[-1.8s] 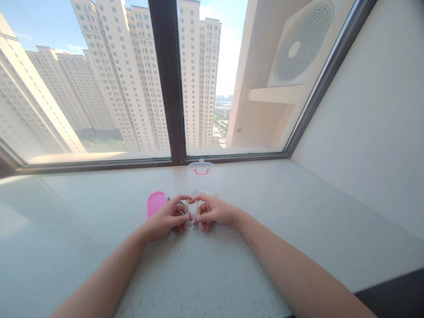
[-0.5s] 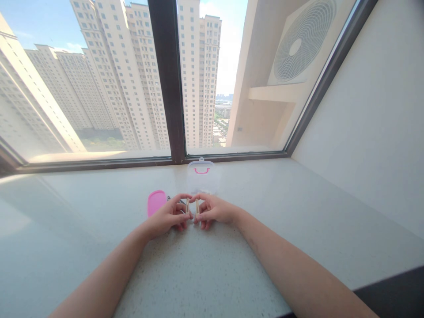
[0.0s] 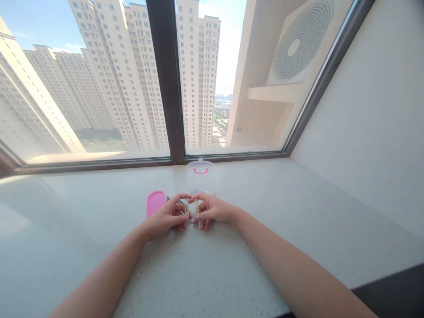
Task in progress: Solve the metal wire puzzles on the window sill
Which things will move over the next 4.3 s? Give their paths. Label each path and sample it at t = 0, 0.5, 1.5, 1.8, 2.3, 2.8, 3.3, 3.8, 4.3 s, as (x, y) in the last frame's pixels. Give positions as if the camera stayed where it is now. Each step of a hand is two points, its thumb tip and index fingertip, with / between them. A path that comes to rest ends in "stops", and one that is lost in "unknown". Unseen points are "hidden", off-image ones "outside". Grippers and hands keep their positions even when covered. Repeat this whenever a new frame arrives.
gold metal wire puzzle piece: (187, 208) (186, 208) (186, 210) (185, 211) (183, 216) (186, 210) stops
gold metal wire puzzle piece: (197, 208) (198, 211) (198, 214) (199, 215) (199, 216) (198, 212) (198, 211) stops
left hand: (190, 217)/(193, 200) (189, 214)/(193, 200) (190, 215)/(193, 202) (190, 213)/(193, 204) (187, 206)/(192, 202) (189, 213)/(193, 204) stops
right hand: (196, 220)/(190, 204) (197, 214)/(189, 207) (198, 218)/(190, 210) (197, 215)/(192, 211) (196, 208)/(193, 210) (197, 218)/(191, 210) (199, 225)/(189, 208) stops

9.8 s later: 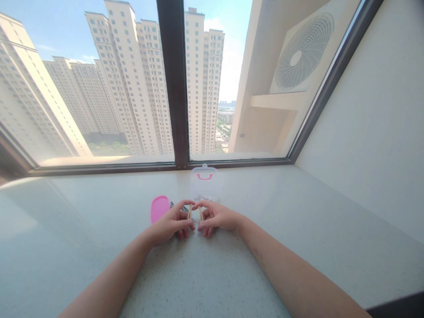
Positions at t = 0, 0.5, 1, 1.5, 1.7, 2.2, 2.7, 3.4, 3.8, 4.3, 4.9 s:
gold metal wire puzzle piece: (190, 213) (190, 213) (190, 214) (189, 214) (189, 213) (190, 213) (190, 213) (187, 204) (190, 207) (193, 213) (190, 211)
gold metal wire puzzle piece: (201, 215) (202, 214) (201, 216) (201, 215) (201, 215) (201, 215) (201, 215) (203, 203) (202, 205) (200, 212) (198, 210)
left hand: (194, 221)/(196, 207) (195, 221)/(196, 207) (195, 221)/(196, 207) (195, 220)/(196, 205) (195, 220)/(195, 205) (194, 219)/(195, 205) (195, 220)/(196, 205) (193, 213)/(191, 194) (196, 217)/(190, 193) (197, 220)/(196, 205) (196, 220)/(194, 216)
right hand: (201, 229)/(193, 211) (200, 229)/(193, 210) (200, 230)/(193, 211) (201, 229)/(192, 211) (202, 231)/(192, 210) (201, 230)/(192, 210) (201, 230)/(192, 210) (201, 217)/(197, 193) (200, 218)/(196, 194) (198, 224)/(193, 217) (197, 223)/(195, 217)

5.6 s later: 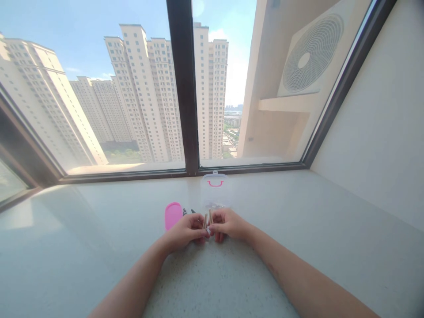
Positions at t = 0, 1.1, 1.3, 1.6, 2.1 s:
right hand: (209, 230)/(209, 228) (210, 227)/(213, 230) (209, 227)/(212, 231) (209, 228)/(211, 232) (211, 235)/(211, 239)

